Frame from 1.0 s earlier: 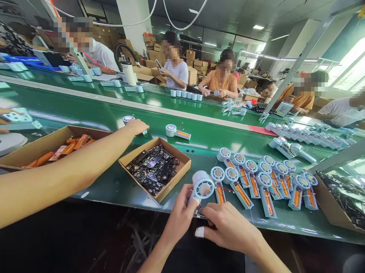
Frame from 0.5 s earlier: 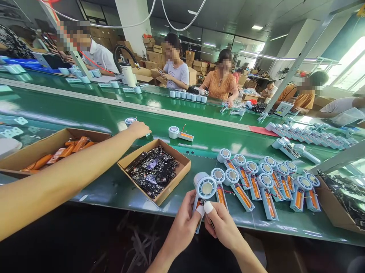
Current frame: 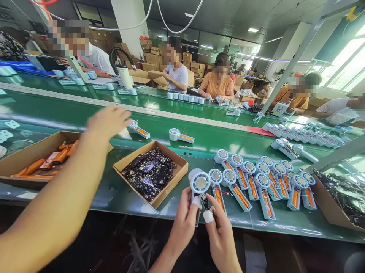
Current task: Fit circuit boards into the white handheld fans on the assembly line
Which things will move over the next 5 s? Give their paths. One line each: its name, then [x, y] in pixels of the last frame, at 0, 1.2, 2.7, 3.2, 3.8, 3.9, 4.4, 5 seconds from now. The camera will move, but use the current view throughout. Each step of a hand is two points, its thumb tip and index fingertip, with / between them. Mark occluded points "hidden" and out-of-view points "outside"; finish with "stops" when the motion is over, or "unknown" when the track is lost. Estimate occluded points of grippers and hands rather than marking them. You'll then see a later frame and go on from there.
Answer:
pale blue-white handheld fan: [198, 193] [193, 194] [189, 179] stops
black circuit board: [206, 206] [196, 211] [184, 185] stops
pale blue-white handheld fan: [218, 190] [218, 190] [218, 190] [218, 190] [220, 201] stops
black circuit board: hidden hidden hidden hidden [186, 181] [202, 200] [215, 214] [201, 201]
left hand: [196, 198]/[197, 189] [192, 193]/[193, 187] [165, 171]/[165, 171] [165, 178]/[164, 177] [185, 183]/[180, 168] [196, 199]/[197, 188] [222, 213]/[217, 223] [208, 206]/[206, 204]
right hand: [209, 212]/[206, 196] [200, 223]/[196, 193] [238, 198]/[232, 190] [223, 195]/[216, 188] [221, 197]/[217, 195] [222, 198]/[217, 197] [223, 198]/[217, 197] [220, 203]/[212, 204]

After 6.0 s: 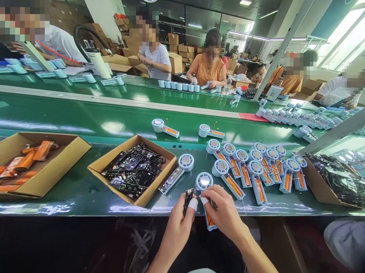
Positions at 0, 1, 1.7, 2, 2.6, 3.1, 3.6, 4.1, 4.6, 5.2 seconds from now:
pale blue-white handheld fan: [208, 199] [205, 199] [202, 199] [202, 199] [202, 199] [202, 199] [199, 199] [199, 199] stops
black circuit board: [188, 201] [194, 199] [184, 201] [185, 201] [186, 200] [188, 201] [187, 205] [183, 207] [178, 205] [184, 205]
left hand: [196, 200]/[197, 201] [190, 204]/[197, 207] [185, 202]/[189, 199] [186, 202]/[189, 200] [186, 202]/[190, 199] [191, 202]/[196, 201] [189, 204]/[193, 197] [188, 205]/[195, 198] [181, 203]/[186, 197] [178, 213]/[196, 199]
right hand: [207, 198]/[199, 199] [205, 197]/[196, 196] [217, 195]/[212, 189] [208, 187]/[203, 184] [196, 197]/[190, 199] [201, 201]/[190, 200] [202, 196]/[195, 199] [201, 196]/[192, 196] [208, 199]/[200, 192] [198, 195]/[195, 195]

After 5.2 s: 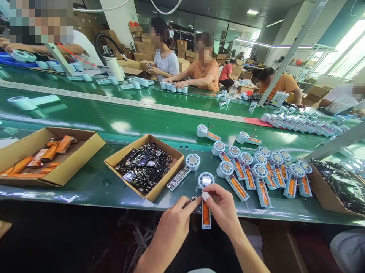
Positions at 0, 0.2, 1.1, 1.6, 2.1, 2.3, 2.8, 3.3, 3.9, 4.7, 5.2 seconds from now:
black circuit board: [190, 202] [191, 201] [198, 201] [192, 204] [193, 202] [193, 201] [192, 202] [205, 199] [226, 224] [215, 216] [217, 213]
left hand: [184, 209]/[201, 197] [188, 202]/[193, 189] [191, 205]/[200, 196] [196, 200]/[201, 197] [193, 201]/[203, 195] [194, 201]/[203, 194] [194, 200]/[203, 198] [196, 206]/[205, 201] [212, 203]/[214, 193] [205, 199]/[209, 195] [208, 203]/[207, 191]
right hand: [204, 194]/[201, 193] [206, 194]/[199, 194] [207, 194]/[199, 197] [205, 192]/[202, 195] [205, 191]/[199, 190] [206, 191]/[201, 192] [203, 193]/[198, 191] [206, 197]/[202, 195] [215, 208]/[214, 207] [206, 222]/[213, 231] [214, 203]/[217, 220]

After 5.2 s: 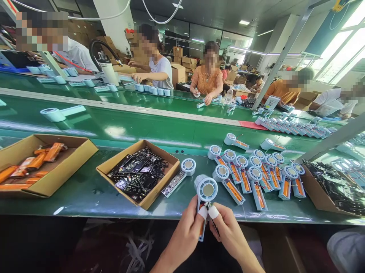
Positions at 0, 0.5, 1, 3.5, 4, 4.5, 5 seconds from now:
pale blue-white handheld fan: [205, 203] [202, 199] [204, 191] [231, 132] stops
black circuit board: [213, 218] [208, 209] [207, 202] [232, 136] stops
pale blue-white handheld fan: [236, 142] [236, 142] [236, 142] [236, 142] [272, 137] [238, 164] [199, 194]
pale blue-white handheld fan: [273, 146] [273, 146] [273, 146] hidden [264, 144] [244, 158] [208, 184]
left hand: [204, 208]/[203, 195] [199, 202]/[201, 191] [200, 197]/[204, 194] unknown
right hand: [209, 207]/[213, 225] [211, 219]/[207, 198] [211, 215]/[210, 190] unknown

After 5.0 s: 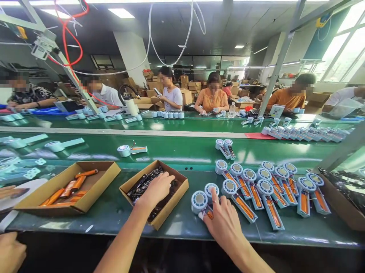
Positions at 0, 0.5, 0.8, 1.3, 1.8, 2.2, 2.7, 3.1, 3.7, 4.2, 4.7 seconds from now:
pale blue-white handheld fan: [205, 210] [206, 209] [203, 207] [203, 220] [202, 218] [204, 219] [203, 218] [203, 220] [201, 219] stops
black circuit board: hidden [152, 165] [165, 199] [187, 224] [185, 223] [188, 220] [193, 218] [194, 218] [193, 220] [183, 226] [188, 218]
left hand: [165, 183]/[173, 183] [159, 165]/[158, 163] [164, 196]/[166, 187] [193, 218]/[198, 212] [196, 219]/[198, 220] [189, 221]/[192, 225] [190, 225]/[199, 223] [192, 223]/[197, 232] [191, 221]/[200, 222] [186, 225]/[190, 217] [189, 221]/[194, 224]
right hand: [206, 213]/[207, 190] [229, 219]/[221, 208] [204, 213]/[199, 213] [207, 218]/[198, 220] [202, 221]/[194, 218] [203, 215]/[196, 216] [201, 215]/[195, 220] [201, 216]/[195, 215] [208, 214]/[202, 211] [195, 215]/[189, 216] [197, 222]/[187, 222]

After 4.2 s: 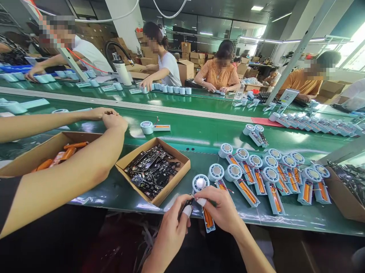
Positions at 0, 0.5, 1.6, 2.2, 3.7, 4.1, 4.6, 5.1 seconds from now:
black circuit board: [186, 206] [192, 200] [195, 198] [194, 198] [185, 205] [183, 205] [182, 206] [179, 206]
left hand: [189, 206]/[193, 199] [193, 204]/[198, 206] [188, 209]/[197, 199] [189, 208]/[198, 199] [193, 202]/[196, 194] [192, 204]/[196, 196] [191, 204]/[196, 196] [183, 205]/[187, 195]
right hand: [200, 198]/[194, 199] [202, 205]/[192, 205] [201, 197]/[199, 205] [202, 198]/[199, 205] [203, 194]/[197, 198] [202, 195]/[196, 199] [201, 196]/[196, 198] [204, 207]/[193, 202]

